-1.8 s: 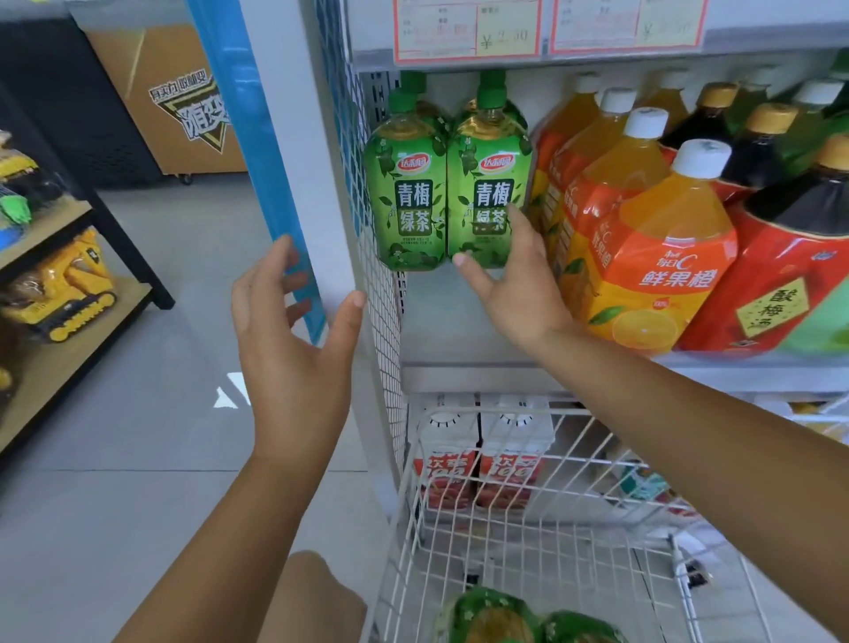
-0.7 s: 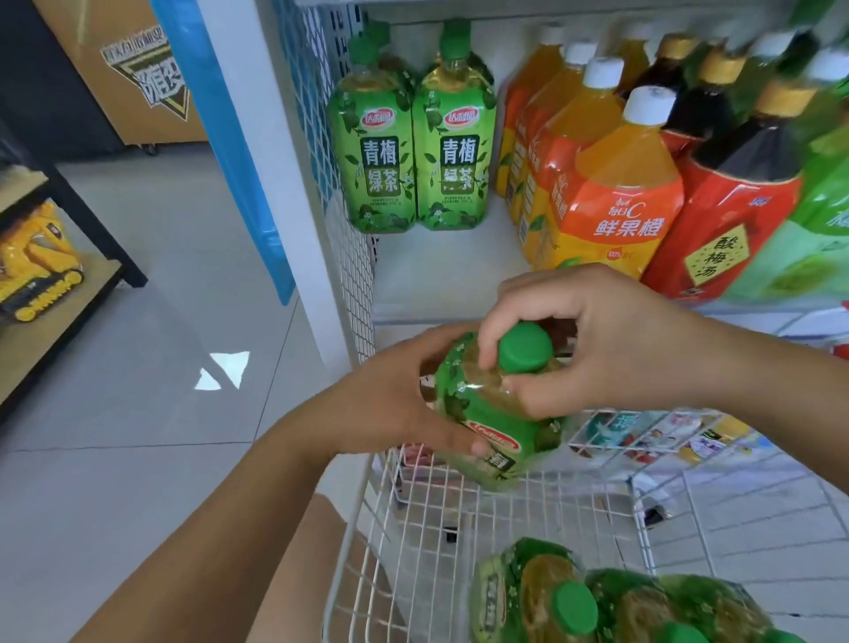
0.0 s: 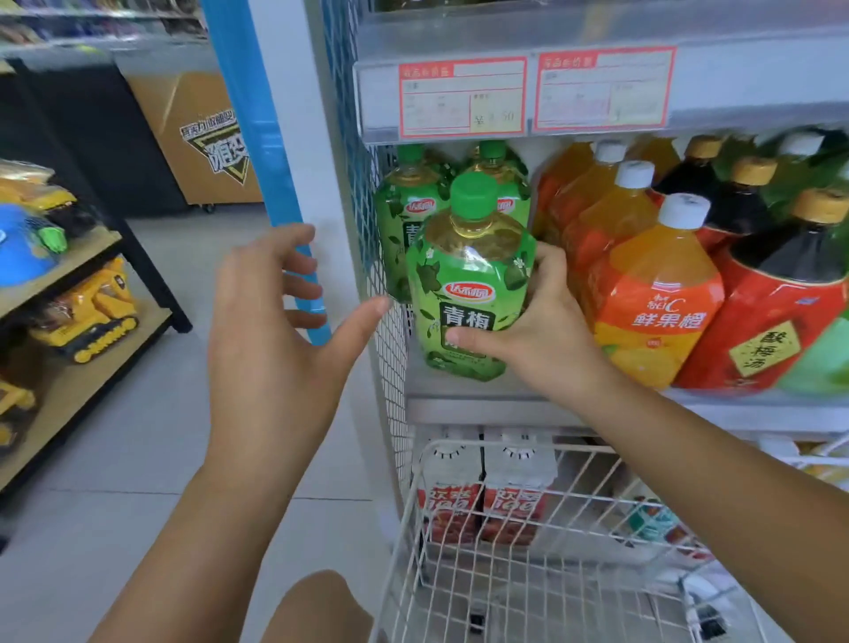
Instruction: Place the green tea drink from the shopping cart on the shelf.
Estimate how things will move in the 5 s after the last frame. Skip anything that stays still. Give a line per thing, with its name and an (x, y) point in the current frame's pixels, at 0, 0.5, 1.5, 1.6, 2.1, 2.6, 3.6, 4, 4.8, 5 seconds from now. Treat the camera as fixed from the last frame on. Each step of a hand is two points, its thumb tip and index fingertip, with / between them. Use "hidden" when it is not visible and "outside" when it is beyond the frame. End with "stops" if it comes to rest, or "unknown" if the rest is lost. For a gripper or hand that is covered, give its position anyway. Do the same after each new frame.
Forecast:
green tea bottle: (468, 285) (411, 259) stops
green tea bottle: hidden hidden outside outside (589, 555) (525, 312) (495, 259) stops
left hand: (387, 299)/(317, 229) (362, 309)/(327, 262) (574, 574)/(599, 537) (552, 577)/(586, 535) (572, 592)/(583, 447) (532, 365)/(467, 238) (362, 302)/(322, 253) (566, 492)/(569, 446) outside outside/(677, 533)
right hand: (447, 338)/(505, 251) (401, 293)/(450, 246) outside outside (589, 535)/(577, 476) (504, 392)/(548, 301) (486, 284)/(538, 243) (633, 539)/(620, 524) outside (680, 609)/(644, 495)

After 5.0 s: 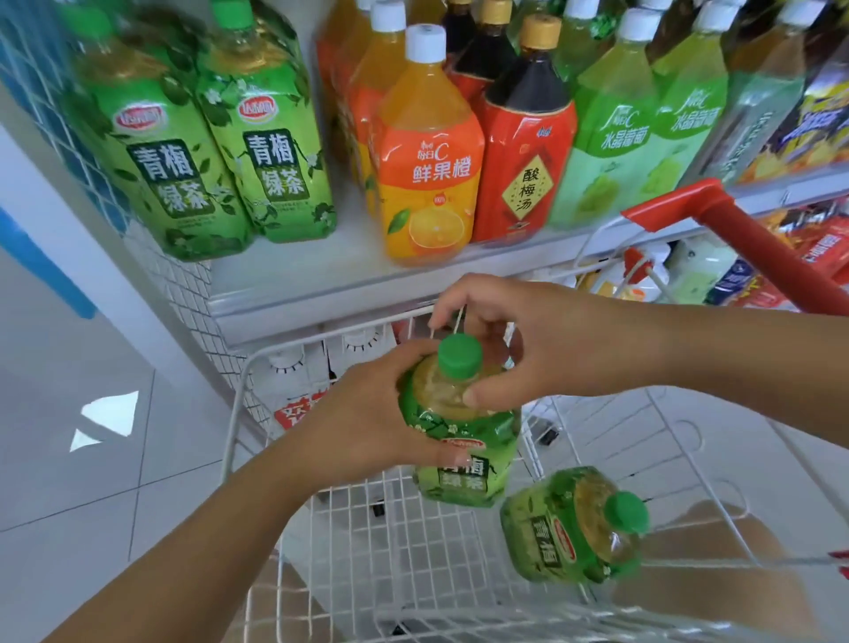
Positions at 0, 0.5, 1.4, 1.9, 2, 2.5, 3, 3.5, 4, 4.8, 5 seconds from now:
green tea bottle: (460, 427) (342, 251) (164, 188) (173, 207) stops
green tea bottle: (570, 528) (570, 528) (570, 528) (570, 528) (570, 528) (582, 521) (535, 452) (348, 258) (248, 133) (287, 169) (290, 171)
left hand: (474, 464)/(469, 353) (379, 277)/(299, 138) (74, 207)/(11, 178) (151, 263)/(51, 219) (284, 296)/(241, 244) (532, 449)/(557, 396) (516, 509)/(544, 397) (425, 331)/(369, 204) (119, 238)/outside (101, 245)/(60, 227) (102, 244)/(68, 237)
right hand: (463, 405)/(430, 327) (352, 301)/(360, 197) (156, 223)/(204, 150) (275, 257)/(275, 200) (371, 319)/(361, 295) (594, 540)/(591, 498) (541, 451)/(519, 420) (396, 352)/(403, 228) (277, 199)/(296, 93) (290, 196)/(329, 132) (293, 197)/(335, 138)

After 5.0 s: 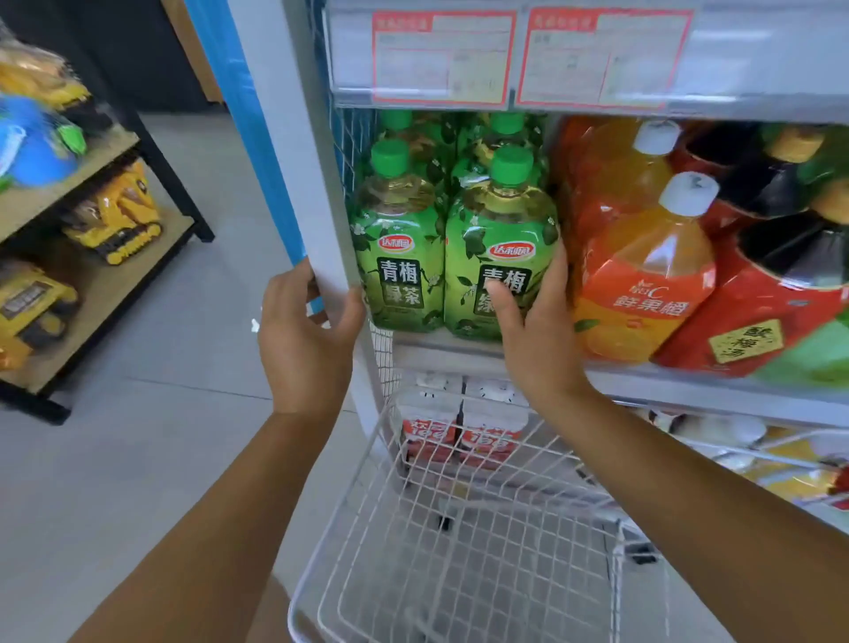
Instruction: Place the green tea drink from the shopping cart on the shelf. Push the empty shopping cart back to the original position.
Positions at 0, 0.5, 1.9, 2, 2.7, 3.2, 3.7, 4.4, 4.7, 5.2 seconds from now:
green tea bottle: (500, 255) (489, 275) (489, 275) (489, 275) (489, 275) (489, 275) hidden hidden hidden hidden
white wire shopping cart with red handle: (491, 530) (491, 530) (589, 596) (595, 596) outside outside outside outside outside outside
left hand: (350, 286)/(333, 275) (455, 623)/(410, 497) outside outside unknown
right hand: (495, 280)/(552, 233) (576, 462)/(581, 408) outside outside outside outside outside outside outside outside

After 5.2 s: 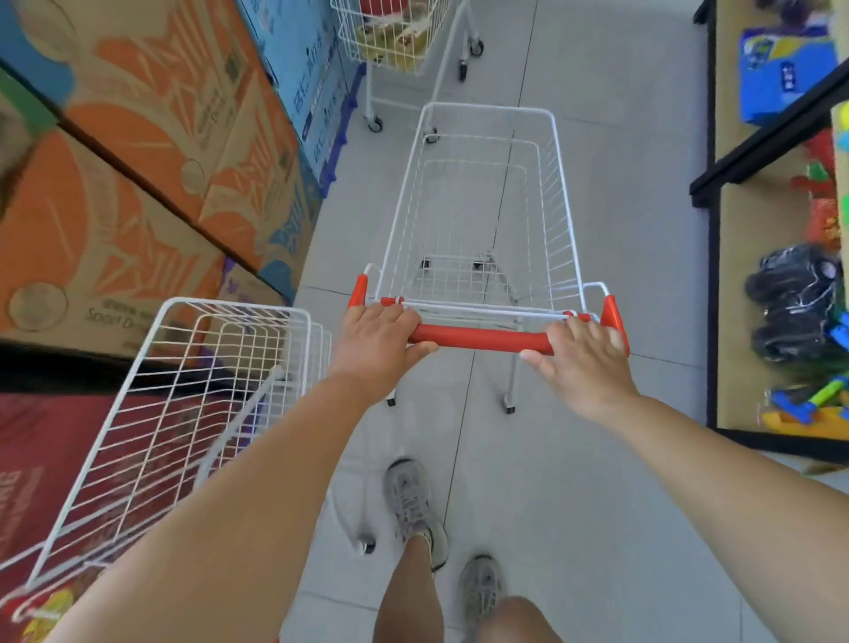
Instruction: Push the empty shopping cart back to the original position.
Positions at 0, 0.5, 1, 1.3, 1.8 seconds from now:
white wire shopping cart with red handle: (484, 219) (405, 109) (312, 116) (286, 131) (286, 133)
left hand: (432, 341)/(410, 334) (361, 221)/(340, 224) (265, 238)/(253, 238) (236, 251)/(229, 252) (238, 248)/(226, 211)
right hand: (526, 352)/(554, 342) (447, 217)/(469, 209) (357, 233)/(388, 229) (327, 242)/(363, 252) (315, 238)/(335, 212)

